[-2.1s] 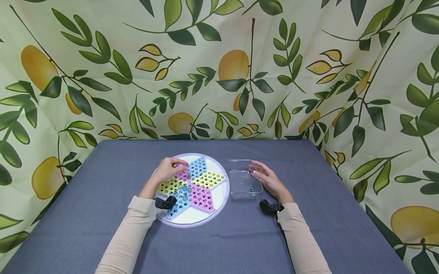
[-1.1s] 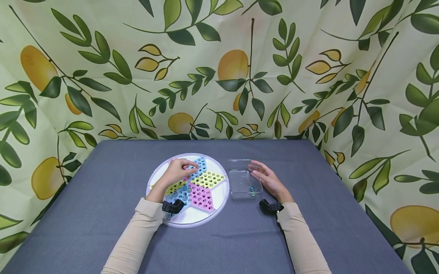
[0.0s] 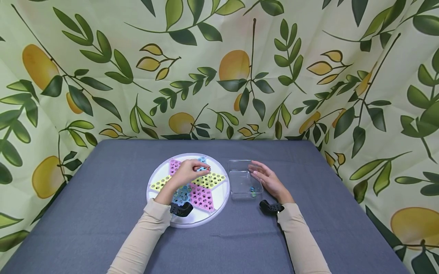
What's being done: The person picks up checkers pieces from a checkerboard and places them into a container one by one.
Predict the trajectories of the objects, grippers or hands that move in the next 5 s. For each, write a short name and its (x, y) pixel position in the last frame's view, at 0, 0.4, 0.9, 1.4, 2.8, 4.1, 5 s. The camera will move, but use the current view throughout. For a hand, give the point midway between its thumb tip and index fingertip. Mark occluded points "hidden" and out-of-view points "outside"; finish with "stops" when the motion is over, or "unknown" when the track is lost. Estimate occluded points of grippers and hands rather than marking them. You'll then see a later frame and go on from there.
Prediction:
red glass marble: (209, 170) (213, 170) (218, 172) (221, 173) (231, 179) (253, 190) (253, 190)
left hand: (211, 172) (214, 173) (219, 174) (222, 175) (234, 183) (236, 184) (225, 180)

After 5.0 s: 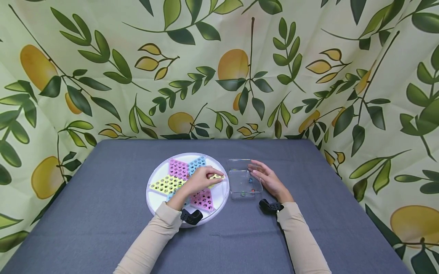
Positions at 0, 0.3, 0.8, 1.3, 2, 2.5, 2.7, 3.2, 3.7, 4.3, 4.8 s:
left hand: (225, 180) (220, 178) (213, 175) (207, 174) (199, 174) (196, 175) (195, 175) (193, 175) (191, 176) stops

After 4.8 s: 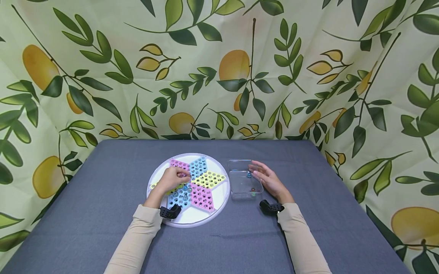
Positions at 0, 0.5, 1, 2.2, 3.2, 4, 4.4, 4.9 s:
red glass marble: (190, 176) (191, 174) (193, 173) (207, 170) (220, 173) (227, 178) (231, 179) (231, 180)
left hand: (191, 179) (192, 177) (195, 175) (208, 172) (221, 176) (230, 180) (233, 181) (234, 183)

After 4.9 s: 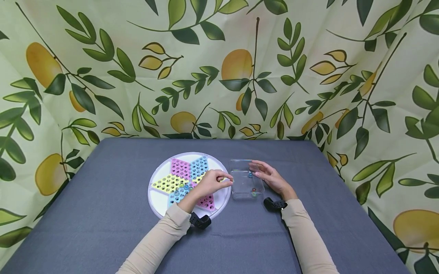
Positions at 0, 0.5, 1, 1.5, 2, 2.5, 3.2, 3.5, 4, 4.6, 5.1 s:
red glass marble: (233, 180) (234, 181) (251, 196) stops
left hand: (235, 183) (236, 184) (235, 183) (221, 180) (209, 174) (198, 176) (189, 179) (187, 180) (183, 184) stops

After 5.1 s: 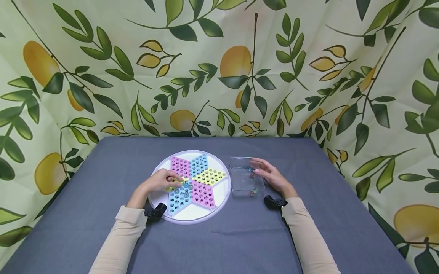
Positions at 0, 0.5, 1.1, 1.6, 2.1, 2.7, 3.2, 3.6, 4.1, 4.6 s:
yellow glass marble: (182, 182) (184, 179) (189, 173) (195, 170) (203, 169) (211, 170) (218, 171) (224, 173) (228, 175) (232, 178)
left hand: (182, 185) (183, 182) (189, 175) (196, 172) (204, 171) (212, 172) (219, 173) (224, 175) (229, 178) (234, 180)

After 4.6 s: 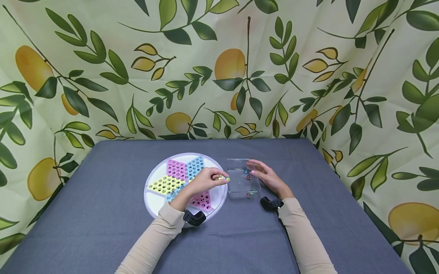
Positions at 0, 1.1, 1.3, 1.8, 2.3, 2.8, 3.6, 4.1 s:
yellow glass marble: (228, 180) (231, 184) (231, 184) (248, 177) stops
left hand: (230, 182) (234, 186) (233, 186) (230, 184) (223, 181) (213, 179) (202, 178) (195, 180)

